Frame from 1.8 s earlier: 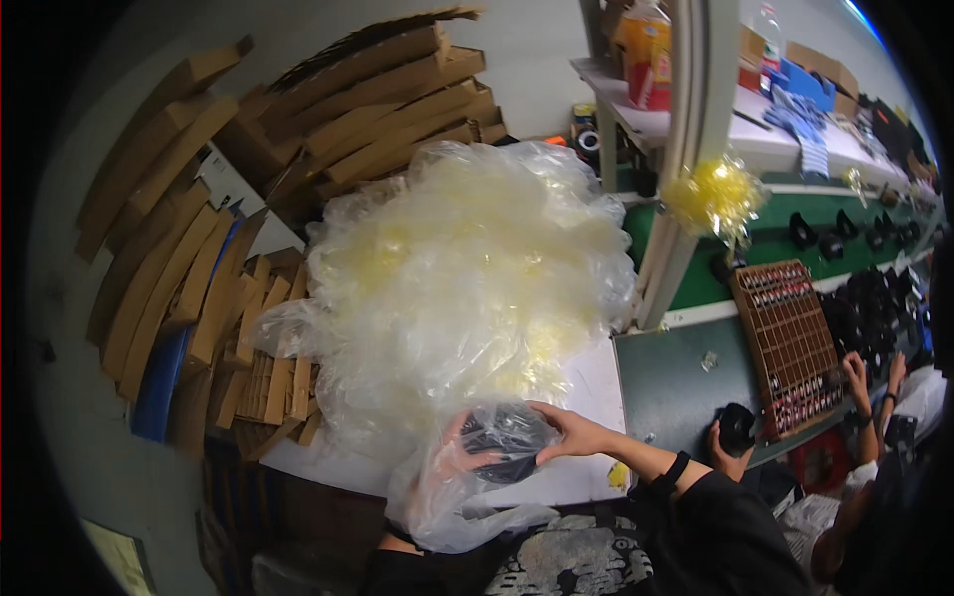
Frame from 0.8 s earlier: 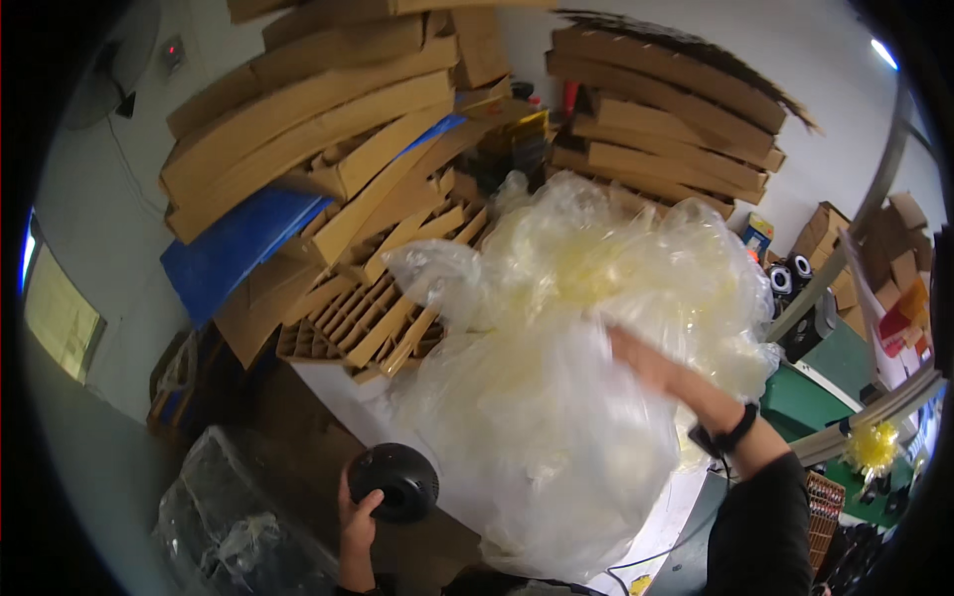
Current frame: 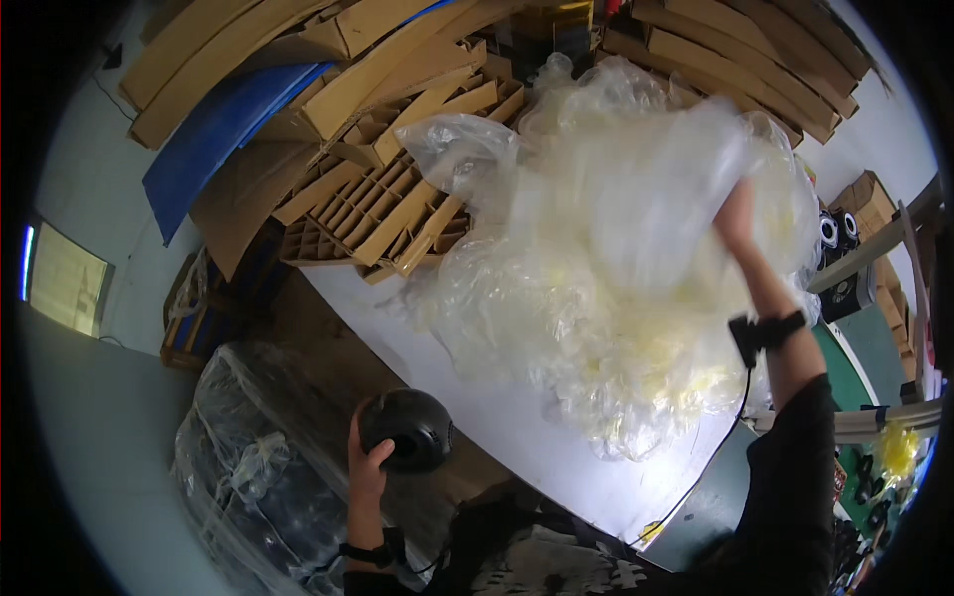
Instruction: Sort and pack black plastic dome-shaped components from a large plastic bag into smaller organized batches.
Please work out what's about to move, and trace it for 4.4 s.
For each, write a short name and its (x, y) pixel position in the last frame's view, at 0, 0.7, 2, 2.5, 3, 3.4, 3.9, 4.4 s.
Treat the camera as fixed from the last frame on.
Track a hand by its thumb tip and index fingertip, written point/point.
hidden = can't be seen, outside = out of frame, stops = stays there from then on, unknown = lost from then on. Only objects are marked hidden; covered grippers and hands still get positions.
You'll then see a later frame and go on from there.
empty clear plastic bag: (663, 201) (554, 175) hidden hidden hidden hidden hidden hidden
black perforated dome shell: (413, 426) (426, 457) (725, 511) (715, 498) (707, 503) (707, 506) (707, 509) (696, 478)
black notched half shell: (400, 437) (409, 464) (741, 508) (699, 512) (692, 518) (691, 521) (690, 524) (681, 487)
strip of clear tape: hidden hidden hidden (723, 508) (716, 515) (730, 535) (717, 524) hidden
left hand: (390, 444)/(372, 401) (410, 470)/(378, 436) (683, 500)/(698, 471) (698, 513)/(710, 475) (699, 526)/(720, 492) (695, 531)/(713, 496) (706, 513)/(717, 480) (706, 464)/(703, 433)
right hand: (705, 190)/(710, 175) (591, 191)/(599, 172) (697, 527)/(759, 560) (697, 546)/(739, 532) (705, 534)/(724, 522) (717, 545)/(737, 536) (710, 531)/(721, 540) outside

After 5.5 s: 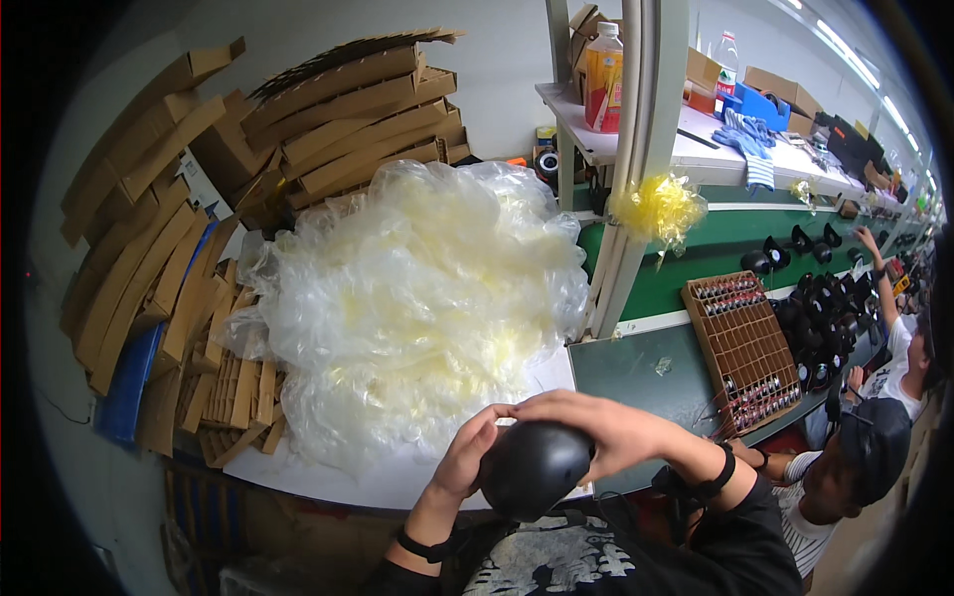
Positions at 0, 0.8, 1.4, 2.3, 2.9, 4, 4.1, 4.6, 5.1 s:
black perforated dome shell: (528, 477) (594, 392) (622, 430) hidden hidden hidden hidden hidden hidden
black notched half shell: (549, 451) (668, 429) (657, 421) (681, 342) hidden hidden hidden hidden hidden
left hand: (493, 417)/(521, 408) (560, 375)/(587, 370) (620, 406)/(628, 398) (649, 228)/(620, 215) (473, 462)/(456, 436) outside outside outside outside
right hand: (567, 490)/(523, 412) (687, 423)/(659, 420) (679, 411)/(652, 419) (694, 328)/(678, 333) (640, 290)/(639, 295) (426, 561)/(421, 559) (400, 565)/(399, 562) (372, 588)/(370, 586) (372, 547)/(372, 542)

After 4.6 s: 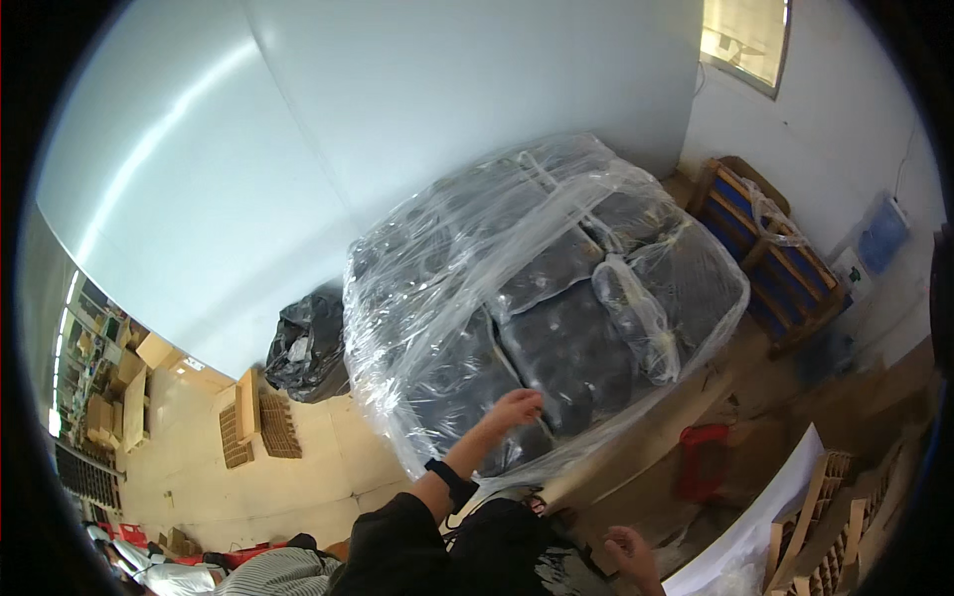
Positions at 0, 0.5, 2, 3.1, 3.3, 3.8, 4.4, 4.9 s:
clear bag of black domes: (544, 268) (544, 268) (540, 264) (496, 461) (487, 451) (480, 446) (482, 437) (552, 425)
left hand: (540, 398)/(541, 395) (492, 300)/(497, 306) (480, 280)/(486, 284) (430, 529)/(429, 520) (413, 540)/(413, 531) (417, 463)/(411, 457) (410, 441)/(419, 436) (449, 416)/(463, 406)
right hand: (609, 543)/(614, 531) (632, 549)/(637, 543) (613, 538)/(622, 527) (572, 476)/(577, 476) (548, 490)/(559, 495) (529, 499)/(546, 479) (527, 493)/(547, 471) (579, 522)/(609, 491)

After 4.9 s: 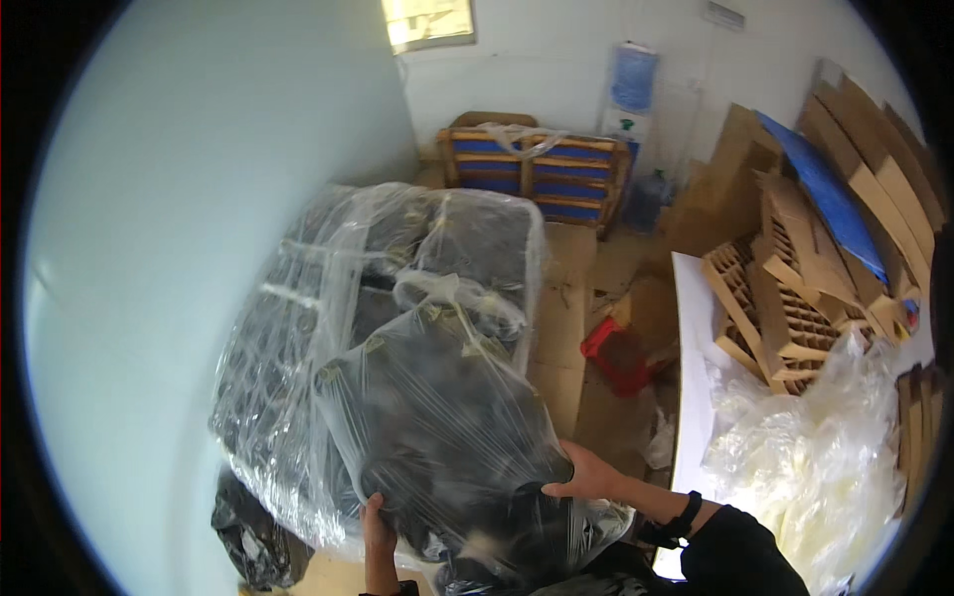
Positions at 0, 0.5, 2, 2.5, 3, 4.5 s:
clear bag of black domes: (447, 440) (587, 435) (800, 553) (786, 544) (774, 544) (779, 547)
left hand: (375, 498)/(382, 482) (450, 435)/(464, 422) (807, 501)/(812, 479) (770, 513)/(786, 479) (710, 562)/(719, 569) (679, 547)/(692, 530)
right hand: (544, 489)/(546, 447) (635, 539)/(658, 492) outside outside (691, 594)/(714, 580) outside

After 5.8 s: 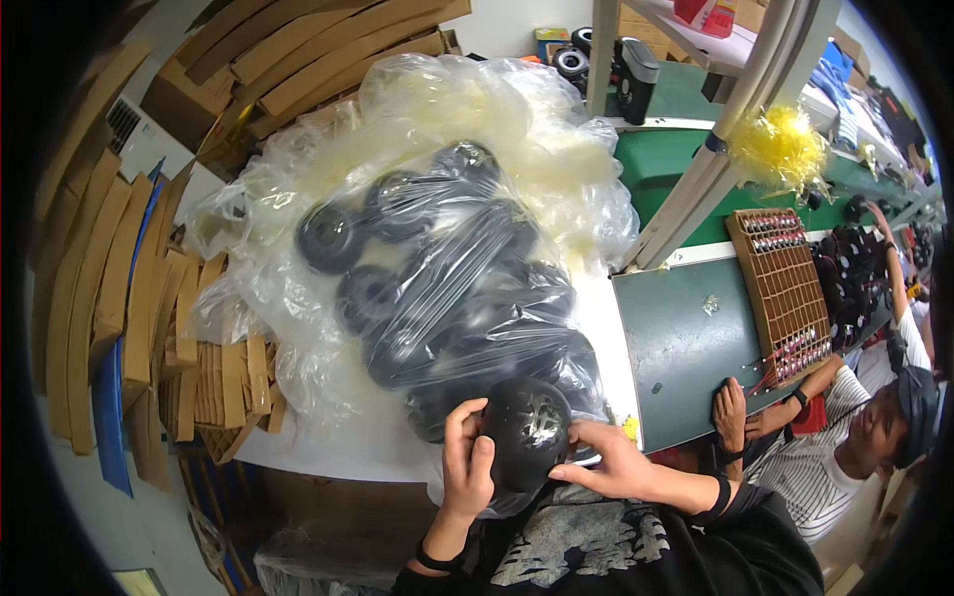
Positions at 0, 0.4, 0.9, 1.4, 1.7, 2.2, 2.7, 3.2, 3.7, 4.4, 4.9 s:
black perforated dome shell: (528, 417) (561, 404) (602, 378) (642, 348) (651, 347) (586, 317) (651, 374) (714, 407) (704, 342) (737, 300) (677, 388)
black notched half shell: (523, 451) (558, 440) (602, 418) (639, 383) (644, 376) (583, 348) (643, 424) (668, 451) (673, 423) (623, 431) (581, 406)
strip of clear tape: (541, 423) (581, 416) (638, 410) (657, 386) (664, 377) (815, 318) hidden hidden hidden hidden hidden
left hand: (495, 435)/(477, 398) (527, 418)/(512, 384) (607, 421)/(560, 381) (649, 376)/(615, 336) (667, 342)/(644, 317) (606, 341)/(581, 308) (636, 433)/(608, 382) (661, 386)/(669, 382) (625, 365)/(632, 405) (581, 377)/(613, 390) (527, 357)/(565, 362)
right hand: (554, 469)/(566, 443) (603, 432)/(608, 413) (649, 425)/(663, 412) (665, 399)/(675, 400) (661, 392)/(674, 399) (815, 359)/(834, 369) (768, 279)/(778, 264) (734, 421)/(718, 358) (735, 328)/(715, 314) (742, 293)/(753, 275) (671, 424)/(659, 380)

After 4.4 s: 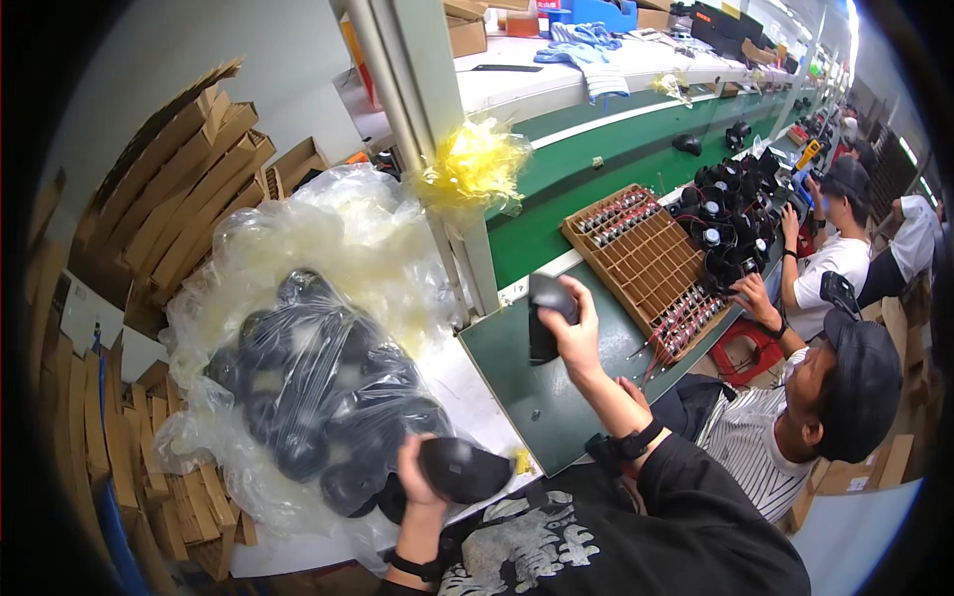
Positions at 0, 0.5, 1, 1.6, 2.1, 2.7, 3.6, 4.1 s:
black perforated dome shell: (549, 316) (545, 409) stops
black notched half shell: (464, 469) (429, 457) (318, 474) (381, 480) (393, 482) (401, 482) (415, 469) (523, 401)
left hand: (406, 435)/(438, 438) (372, 430)/(396, 426) (272, 476)/(280, 444) (329, 472)/(343, 456) (338, 469)/(353, 456) (344, 468)/(364, 456) (359, 465)/(381, 442) (449, 498)/(448, 486)
right hand: (543, 309)/(557, 285) (495, 453)/(474, 418) (546, 199)/(559, 185) (586, 183)/(585, 157) (510, 184)/(518, 167) (563, 203)/(551, 185) (487, 355)/(492, 332) (545, 418)/(526, 374)

